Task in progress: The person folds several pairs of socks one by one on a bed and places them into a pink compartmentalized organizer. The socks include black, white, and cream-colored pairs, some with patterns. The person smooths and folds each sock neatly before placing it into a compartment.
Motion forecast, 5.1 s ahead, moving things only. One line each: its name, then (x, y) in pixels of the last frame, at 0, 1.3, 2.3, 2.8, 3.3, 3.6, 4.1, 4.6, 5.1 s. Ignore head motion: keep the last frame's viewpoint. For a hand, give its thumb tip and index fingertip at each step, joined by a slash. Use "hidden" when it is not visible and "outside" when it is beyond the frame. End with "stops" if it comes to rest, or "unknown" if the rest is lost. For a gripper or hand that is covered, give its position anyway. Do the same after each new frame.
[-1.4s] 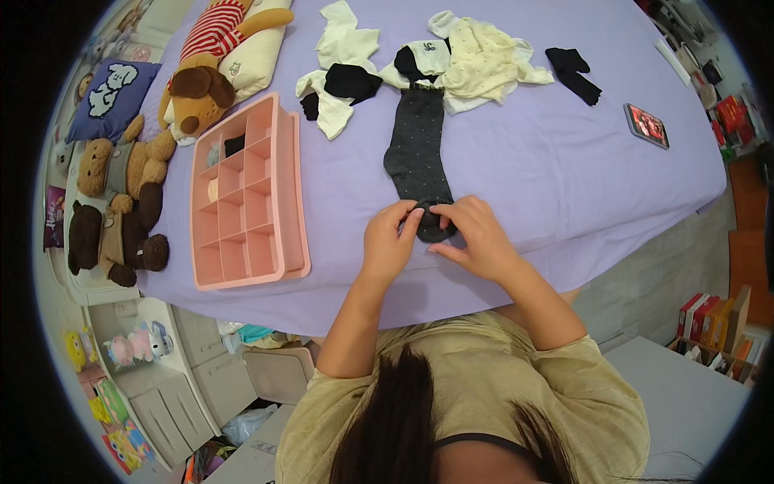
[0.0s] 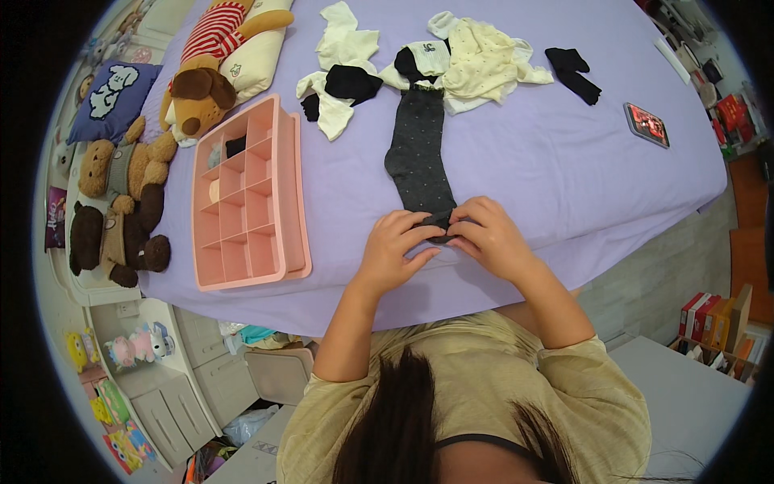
left hand: (434, 250)/(434, 232) (416, 218)/(410, 202) (420, 223)/(418, 206) (413, 210)/(409, 194) (422, 219)/(416, 187) (413, 215)/(405, 195) (394, 203)/(393, 198) (404, 210)/(410, 182) (407, 186)/(411, 175)
right hand: (454, 245)/(455, 233) (436, 221)/(438, 209) (440, 212)/(437, 199) (441, 218)/(433, 198) (440, 208)/(432, 192) (436, 202)/(431, 188) (431, 209)/(417, 183) (426, 202)/(427, 179) (436, 199)/(440, 174)

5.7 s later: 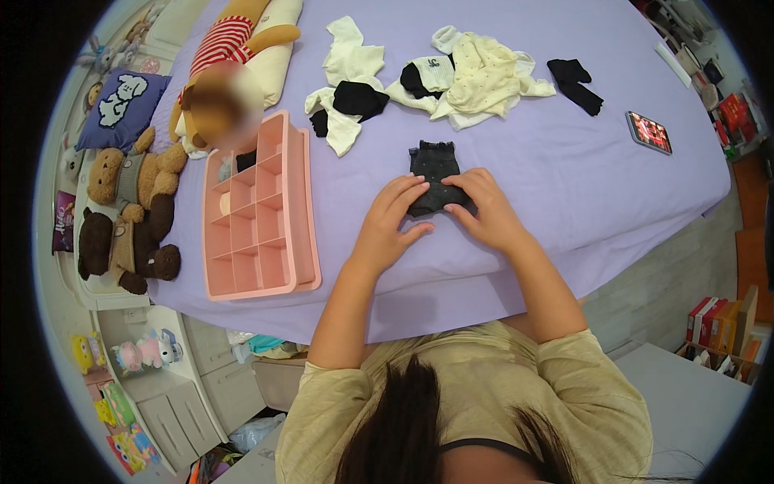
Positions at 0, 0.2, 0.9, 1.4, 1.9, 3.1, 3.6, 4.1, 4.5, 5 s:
dark gray dotted sock pair: (435, 185) (437, 185) (440, 194) (442, 197) (439, 188) (434, 173) (427, 168) (439, 167) (386, 148) (265, 123)
left hand: (425, 218)/(424, 185) (428, 219)/(433, 190) (417, 182)/(413, 165) (432, 214)/(426, 185) (424, 179)/(426, 165) (429, 179)/(419, 154) (413, 166)/(412, 148) (439, 186)/(425, 156) (424, 204)/(401, 162) (264, 128)/(256, 113)
right hand: (449, 209)/(448, 184) (450, 209)/(450, 185) (448, 216)/(449, 183) (446, 211)/(449, 184) (454, 204)/(443, 175) (444, 179)/(440, 151) (444, 183)/(437, 152) (454, 173)/(455, 143) (406, 171)/(401, 142) (281, 127)/(270, 104)

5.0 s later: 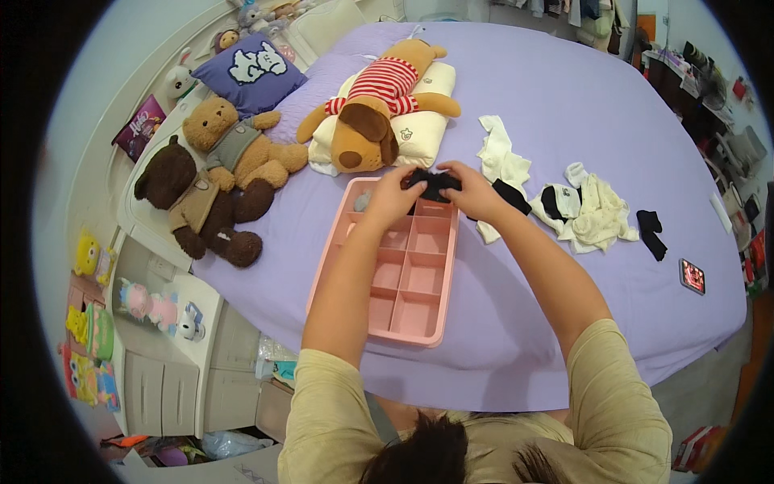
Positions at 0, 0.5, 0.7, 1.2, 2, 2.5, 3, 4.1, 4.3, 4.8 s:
dark gray dotted sock pair: (432, 184) (439, 204) stops
left hand: (423, 186)/(418, 168) (429, 208)/(430, 194) (430, 207)/(432, 198) (427, 208)/(430, 206) (422, 195)/(419, 190) (471, 201)/(476, 189) (527, 257)/(529, 261) (539, 273)/(540, 279) (538, 275)/(539, 281) (534, 262)/(541, 259)
right hand: (442, 194)/(438, 169) (457, 206)/(445, 195) (460, 211)/(457, 209) (452, 206)/(451, 203) (500, 258)/(494, 234) (547, 281)/(545, 273) (567, 262)/(568, 251) (573, 242)/(580, 227) (575, 245)/(581, 229) (592, 236)/(592, 226)

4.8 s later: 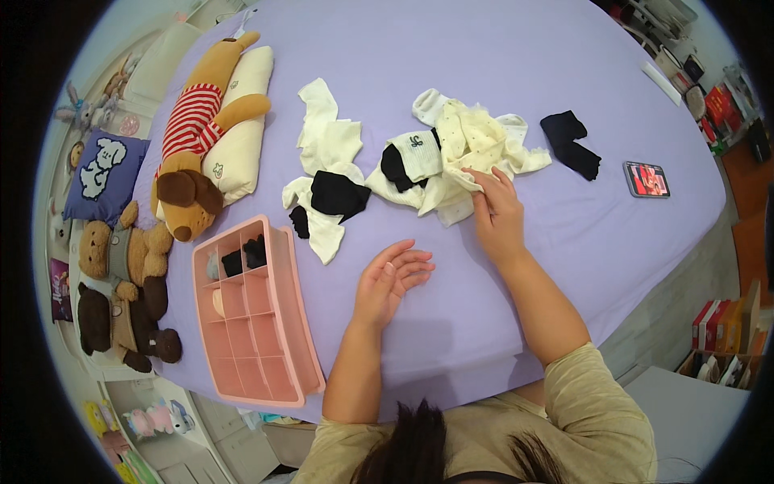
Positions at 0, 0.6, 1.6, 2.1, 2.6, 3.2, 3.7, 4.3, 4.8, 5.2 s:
cream dotted sock: (475, 151) (461, 253) (425, 318) (426, 319) (428, 301) (426, 312) (436, 311) (433, 309) (433, 321) (436, 315)
left hand: (392, 261)/(410, 244) (401, 275)/(414, 225) (365, 305)/(341, 274) (415, 313)/(409, 285) (422, 316)/(426, 298) (411, 321)/(401, 322) (434, 284)/(427, 262) (476, 234)/(473, 231) (478, 241)/(475, 225) (420, 300)/(417, 268)
right hand: (472, 189)/(468, 175) (499, 213)/(470, 198) (507, 271)/(492, 245) (471, 288)/(470, 258) (487, 270)/(484, 252) (504, 261)/(506, 254) (503, 253)/(509, 239) (491, 260)/(498, 254) (494, 259)/(506, 240) (481, 271)/(477, 262)

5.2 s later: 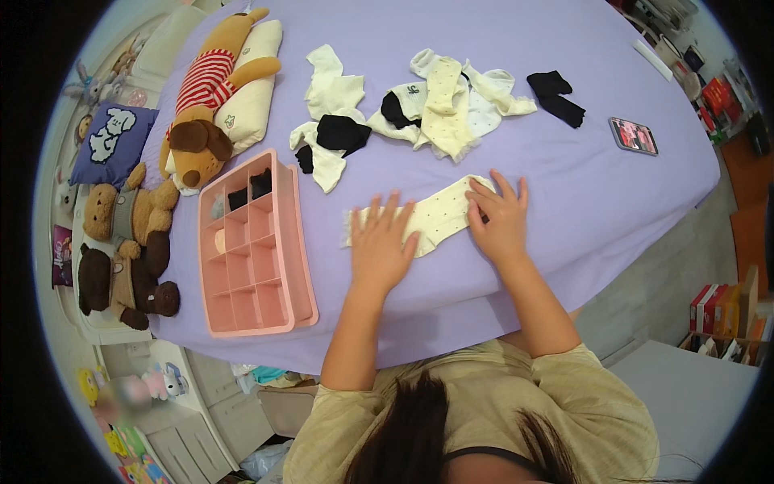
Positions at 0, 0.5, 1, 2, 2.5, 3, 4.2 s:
cream dotted sock: (427, 219) (408, 233) (408, 233) (408, 233) (408, 233) (408, 233) (415, 231)
cream dotted sock: (444, 108) (444, 108) (446, 111) (425, 211) (420, 237) (418, 223) (421, 218)
left hand: (415, 233)/(412, 203) (351, 232)/(341, 206) (352, 233)/(347, 209) (395, 236)/(398, 225) (350, 242)/(364, 236) (351, 220)/(349, 216) (437, 250)/(429, 241)
right hand: (473, 205)/(468, 196) (485, 141)/(490, 132) (470, 146)/(482, 146) (422, 227)/(406, 221) (471, 191)/(443, 182) (482, 191)/(483, 184) (485, 183)/(489, 179)

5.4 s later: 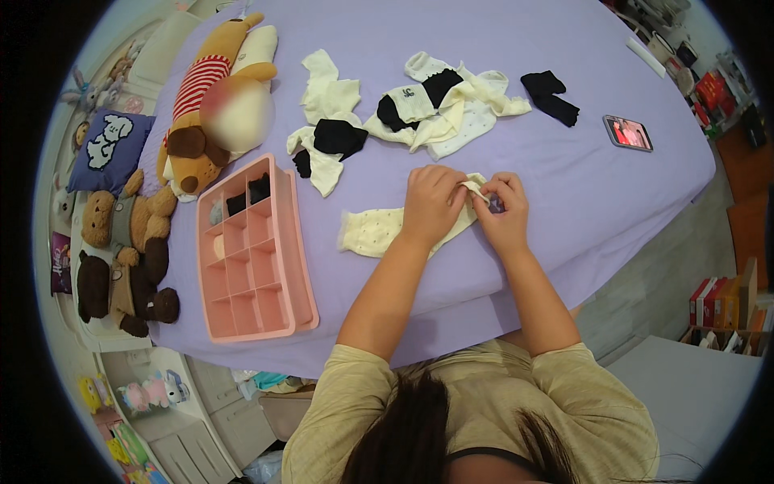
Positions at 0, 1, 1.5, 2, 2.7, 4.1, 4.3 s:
cream dotted sock: (415, 226) (417, 235) (407, 243) (396, 237) (401, 246) (386, 245) (389, 242)
cream dotted sock: (412, 223) (421, 220) (416, 224) (399, 209) (405, 219) stops
left hand: (463, 188)/(464, 180) (415, 244)/(411, 216) (365, 230)/(329, 208) (375, 156)/(361, 123) (439, 267)/(427, 224) (419, 269)/(400, 254) (413, 270)/(399, 255)
right hand: (476, 195)/(485, 192) (483, 192)/(482, 173) (474, 187)/(482, 171) (447, 272)/(456, 241) (456, 241)/(429, 218) (446, 280)/(434, 264) (443, 273)/(429, 262)

